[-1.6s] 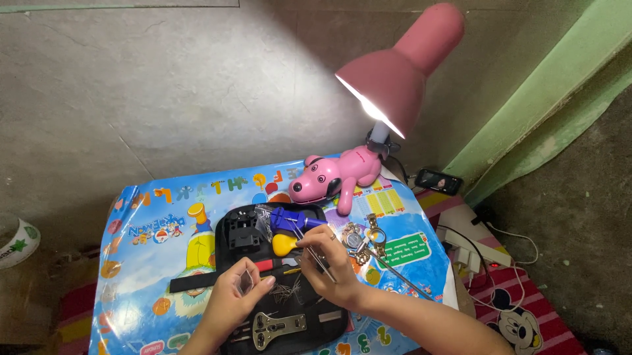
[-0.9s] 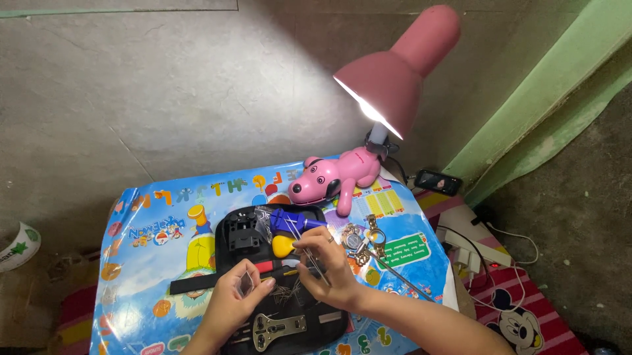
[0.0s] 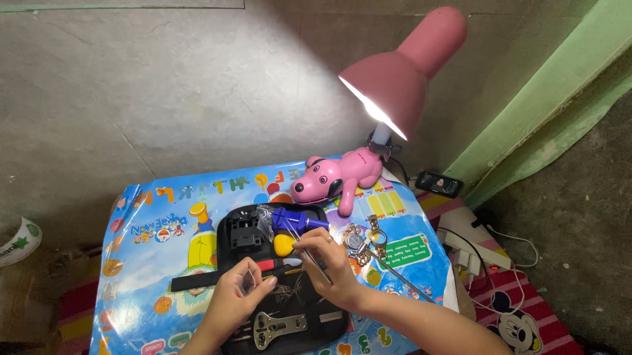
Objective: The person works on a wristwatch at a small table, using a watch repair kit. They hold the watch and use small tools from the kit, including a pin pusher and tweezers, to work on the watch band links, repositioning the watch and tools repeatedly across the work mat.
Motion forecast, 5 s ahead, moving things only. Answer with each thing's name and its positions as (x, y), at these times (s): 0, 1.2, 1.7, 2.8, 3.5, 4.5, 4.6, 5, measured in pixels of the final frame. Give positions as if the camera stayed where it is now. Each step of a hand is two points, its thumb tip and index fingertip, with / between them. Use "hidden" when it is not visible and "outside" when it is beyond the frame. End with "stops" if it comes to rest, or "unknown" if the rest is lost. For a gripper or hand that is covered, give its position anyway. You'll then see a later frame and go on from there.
metal tweezers: (311, 257) (311, 289) (308, 281) (309, 282) (309, 284) (303, 294) stops
small clear plastic bag: (247, 283) (258, 295) (262, 301) (258, 299) (260, 300) (258, 294) stops
left hand: (274, 282)/(258, 288) (286, 295)/(292, 280) (287, 308)/(299, 283) (284, 306)/(292, 280) (290, 307)/(291, 292) (291, 302)/(280, 298) stops
right hand: (302, 261)/(295, 247) (287, 283)/(294, 278) (290, 280)/(295, 272) (288, 280)/(293, 270) (290, 282)/(293, 276) (291, 301)/(291, 302) stops

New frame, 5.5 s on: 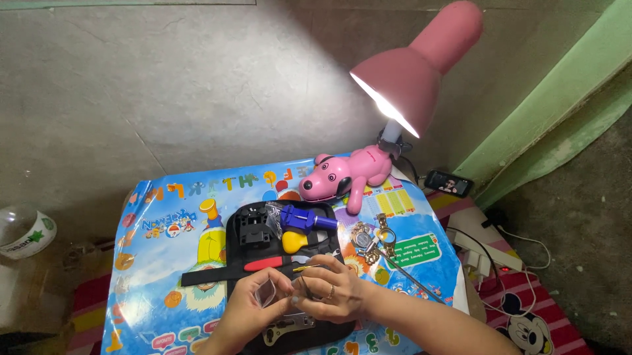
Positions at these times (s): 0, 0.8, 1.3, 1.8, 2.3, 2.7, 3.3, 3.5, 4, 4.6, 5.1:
metal tweezers: (308, 291) (308, 290) (306, 292) (308, 295) (313, 310) (314, 307) (320, 306) (326, 310) (328, 288) (324, 286) (317, 289)
small clear plastic bag: (265, 293) (267, 293) (272, 301) (269, 299) (271, 299) (268, 304) (270, 298) (273, 298) (270, 315) (276, 304) (268, 309)
left hand: (295, 304)/(288, 293) (298, 298)/(291, 294) (302, 308)/(289, 302) (294, 303)/(286, 303) (298, 307)/(286, 306) (299, 309)/(286, 308) (298, 306)/(289, 299) (301, 304)/(300, 293) (303, 312)/(306, 310) (299, 305)/(303, 299) (299, 307)/(292, 300)
right hand: (299, 302)/(295, 300) (301, 297)/(294, 297) (301, 303)/(294, 296) (297, 299)/(293, 296) (297, 300)/(299, 297) (299, 303)/(302, 300) (305, 301)/(306, 299) (304, 297)/(307, 295) (304, 305)/(313, 274) (305, 292)/(306, 271) (305, 295)/(298, 285)

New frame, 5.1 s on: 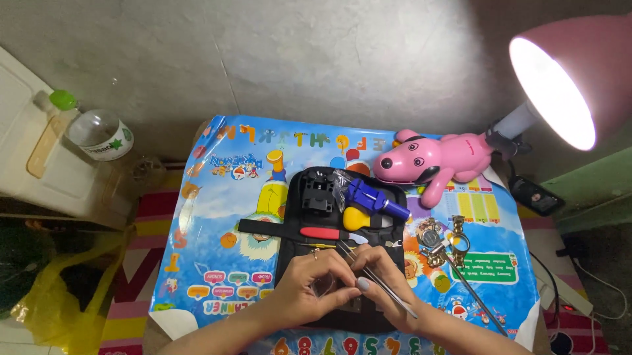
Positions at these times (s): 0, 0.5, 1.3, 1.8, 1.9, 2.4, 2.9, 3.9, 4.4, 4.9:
metal tweezers: (377, 281) (395, 252) (397, 235) (381, 246) (381, 246) (380, 245) (397, 243) (378, 252) (380, 250) (400, 256)
small clear plastic bag: (323, 286) (306, 237) (317, 236) (320, 237) (321, 237) (324, 243) (329, 257) (322, 254) (323, 256) (330, 262)
left hand: (355, 294)/(350, 286) (321, 251)/(322, 215) (333, 241)/(334, 221) (335, 243)/(335, 220) (335, 245)/(334, 219) (338, 257)/(333, 215) (346, 272)/(343, 225) (341, 262)/(334, 218) (342, 265)/(338, 225) (345, 274)/(346, 233)
right hand: (362, 282)/(356, 269) (373, 251)/(363, 241) (381, 244)/(377, 243) (371, 250)/(372, 252) (372, 249)/(371, 251) (373, 252)/(374, 248) (384, 253)/(388, 252) (368, 255)/(371, 255) (372, 256)/(374, 256) (377, 263)/(382, 262)

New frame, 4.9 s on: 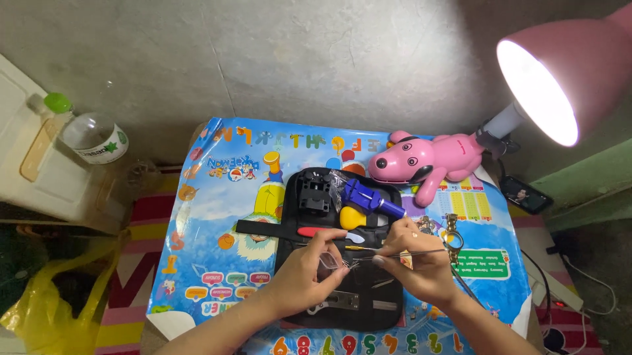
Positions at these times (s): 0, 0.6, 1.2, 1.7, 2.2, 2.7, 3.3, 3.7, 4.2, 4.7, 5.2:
metal tweezers: (397, 255) (384, 248) (374, 253) (404, 245) (390, 238) (374, 253) (394, 241) (393, 245) (404, 254) (397, 245) (383, 287)
small clear plastic bag: (329, 263) (323, 262) (316, 254) (327, 262) (317, 254) (316, 253) (317, 255) (322, 259) (323, 261) (321, 260) (338, 266)
left hand: (343, 275)/(344, 234) (342, 270)/(339, 230) (338, 264)/(333, 221) (346, 273)/(343, 233) (340, 262)/(333, 225) (338, 259)/(331, 224) (340, 263)/(334, 228) (343, 268)/(339, 234) (343, 271)/(341, 237) (342, 268)/(339, 235) (340, 278)/(347, 236)
right hand: (375, 263)/(380, 261) (368, 255)/(369, 255) (361, 262)/(363, 259) (385, 248)/(389, 250) (372, 245)/(373, 243) (359, 262)/(361, 261) (376, 248)/(374, 245) (375, 252)/(379, 252) (386, 262)/(387, 262) (375, 253)/(377, 250) (362, 274)/(366, 263)

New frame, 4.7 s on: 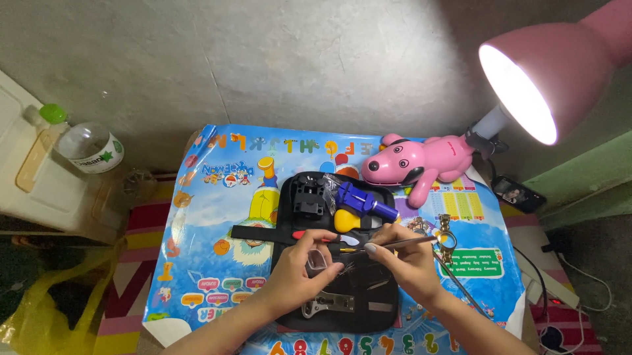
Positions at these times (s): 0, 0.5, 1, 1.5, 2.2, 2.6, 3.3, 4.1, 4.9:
metal tweezers: (391, 246) (377, 287) (366, 306) (384, 316) (383, 318) (384, 320) stops
small clear plastic bag: (316, 261) (333, 267) (336, 276) (347, 279) (346, 280) stops
left hand: (337, 269)/(333, 237) (335, 279)/(342, 237) (342, 286)/(347, 243) (348, 295)/(352, 278) (346, 295)/(353, 277) (347, 293)/(351, 286) (349, 296)/(343, 287) (354, 299)/(357, 278) (349, 295)/(349, 289)
right hand: (369, 253)/(372, 251) (356, 274)/(359, 263) (353, 282)/(353, 278) (364, 287)/(371, 284) (362, 289)/(374, 288) (363, 294)/(373, 291) stops

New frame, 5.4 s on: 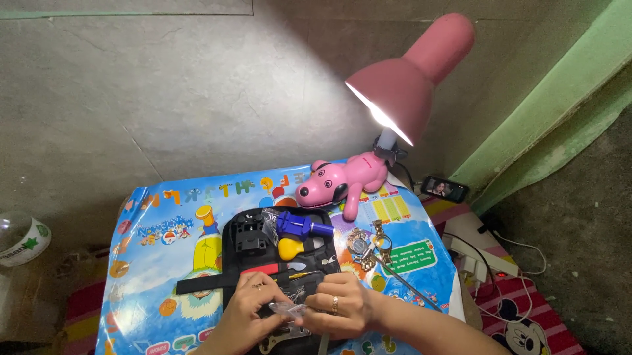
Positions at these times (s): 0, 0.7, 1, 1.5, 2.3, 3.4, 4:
left hand: (292, 318)/(287, 313) (299, 325)/(289, 321) (301, 328)/(279, 325) (299, 328)/(298, 315) (296, 326)/(295, 318) (298, 328)/(296, 315) (298, 328)/(287, 326)

